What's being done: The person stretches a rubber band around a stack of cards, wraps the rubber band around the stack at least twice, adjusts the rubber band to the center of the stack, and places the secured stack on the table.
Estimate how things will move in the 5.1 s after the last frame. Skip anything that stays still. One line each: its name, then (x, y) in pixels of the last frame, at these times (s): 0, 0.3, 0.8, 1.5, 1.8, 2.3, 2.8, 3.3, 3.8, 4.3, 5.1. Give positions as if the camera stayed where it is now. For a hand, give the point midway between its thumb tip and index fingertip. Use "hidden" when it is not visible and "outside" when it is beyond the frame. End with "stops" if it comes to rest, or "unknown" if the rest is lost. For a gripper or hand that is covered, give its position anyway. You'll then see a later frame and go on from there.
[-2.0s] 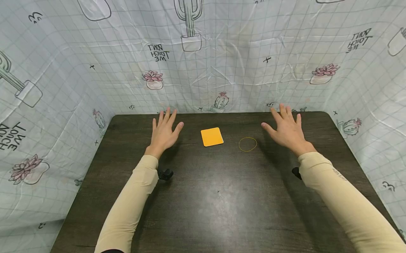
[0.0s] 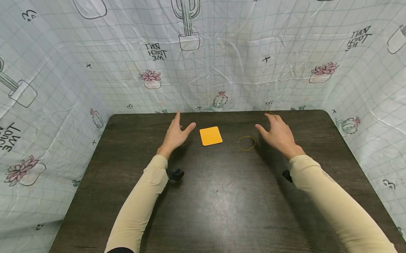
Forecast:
thin yellow rubber band: (247, 143) (247, 143) (247, 143) (247, 143) (247, 143) (247, 143) (246, 144) (247, 144) (245, 143) (242, 142) (241, 132)
left hand: (194, 116) (196, 118) (202, 122) (209, 129) (210, 133) (212, 135) (212, 137) (213, 136) (213, 135) (212, 133) (208, 128)
right hand: (267, 119) (265, 122) (263, 126) (259, 133) (258, 135) (259, 140) (260, 142) (261, 141) (257, 138) (253, 135) (252, 128)

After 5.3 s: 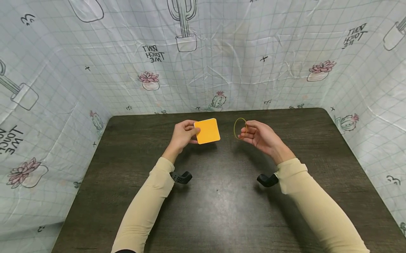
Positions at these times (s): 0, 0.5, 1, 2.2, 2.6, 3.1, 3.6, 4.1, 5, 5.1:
stack of orange cards: (207, 131) (210, 131) (211, 133) (214, 134) (216, 134) (218, 133) (218, 131) stops
thin yellow rubber band: (240, 129) (248, 127) (246, 133) (245, 130) (242, 129) (237, 128) (233, 128) (230, 129) (225, 130) (225, 130)
left hand: (207, 127) (210, 126) (211, 128) (215, 128) (216, 128) (217, 127) (218, 125) (217, 125) stops
right hand: (251, 124) (254, 121) (252, 126) (247, 122) (242, 121) (237, 120) (233, 122) (231, 124) (228, 131) (227, 132)

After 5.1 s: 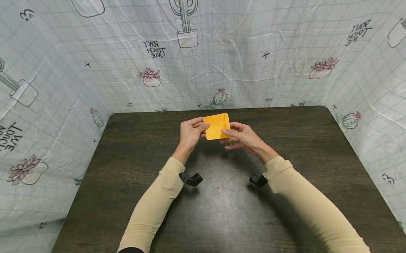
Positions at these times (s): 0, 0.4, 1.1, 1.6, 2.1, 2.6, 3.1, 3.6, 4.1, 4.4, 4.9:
stack of orange cards: (217, 126) (215, 124) (212, 122) (213, 122) (214, 121) (212, 119) (211, 118) (208, 117) (208, 117) (209, 118) (213, 121)
thin yellow rubber band: (226, 128) (223, 129) (219, 133) (217, 132) (217, 126) (222, 124) (221, 121) (216, 123) (216, 123) (217, 123) (221, 124)
left hand: (215, 120) (213, 119) (210, 118) (211, 119) (211, 118) (211, 116) (207, 114) (205, 113) (203, 113) (204, 114) (209, 115)
right hand: (228, 129) (227, 137) (222, 154) (214, 155) (215, 139) (226, 122) (230, 117) (226, 125) (233, 123) stops

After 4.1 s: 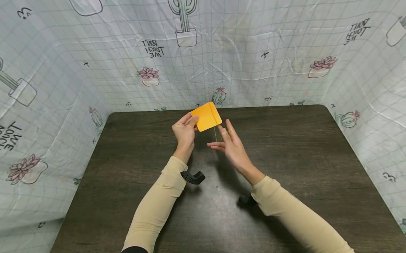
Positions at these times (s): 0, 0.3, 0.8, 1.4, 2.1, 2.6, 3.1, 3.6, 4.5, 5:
stack of orange cards: (207, 117) (208, 117) (211, 121) (216, 126) (216, 128) (213, 126) (214, 124) (214, 124) (213, 124) (216, 127)
thin yellow rubber band: (214, 123) (215, 123) (220, 124) (225, 127) (224, 128) (222, 126) (222, 124) (222, 124) (222, 124) (225, 127)
left hand: (202, 113) (203, 114) (208, 115) (214, 118) (214, 119) (211, 118) (211, 117) (211, 117) (211, 117) (213, 120)

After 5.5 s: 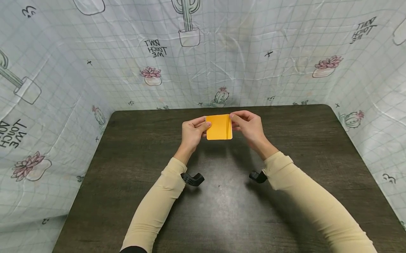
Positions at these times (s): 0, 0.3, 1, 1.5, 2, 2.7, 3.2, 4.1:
stack of orange cards: (219, 127) (218, 128) (224, 136) (215, 124) (215, 123) (217, 126) (222, 131) (224, 131)
thin yellow rubber band: (227, 127) (227, 128) (229, 136) (219, 124) (218, 123) (218, 125) (223, 131) (224, 131)
left hand: (217, 120) (216, 121) (223, 125) (213, 118) (211, 117) (215, 118) (220, 122) (222, 122)
right hand: (236, 116) (235, 117) (229, 123) (231, 128) (229, 135) (225, 131) (231, 119) (231, 120)

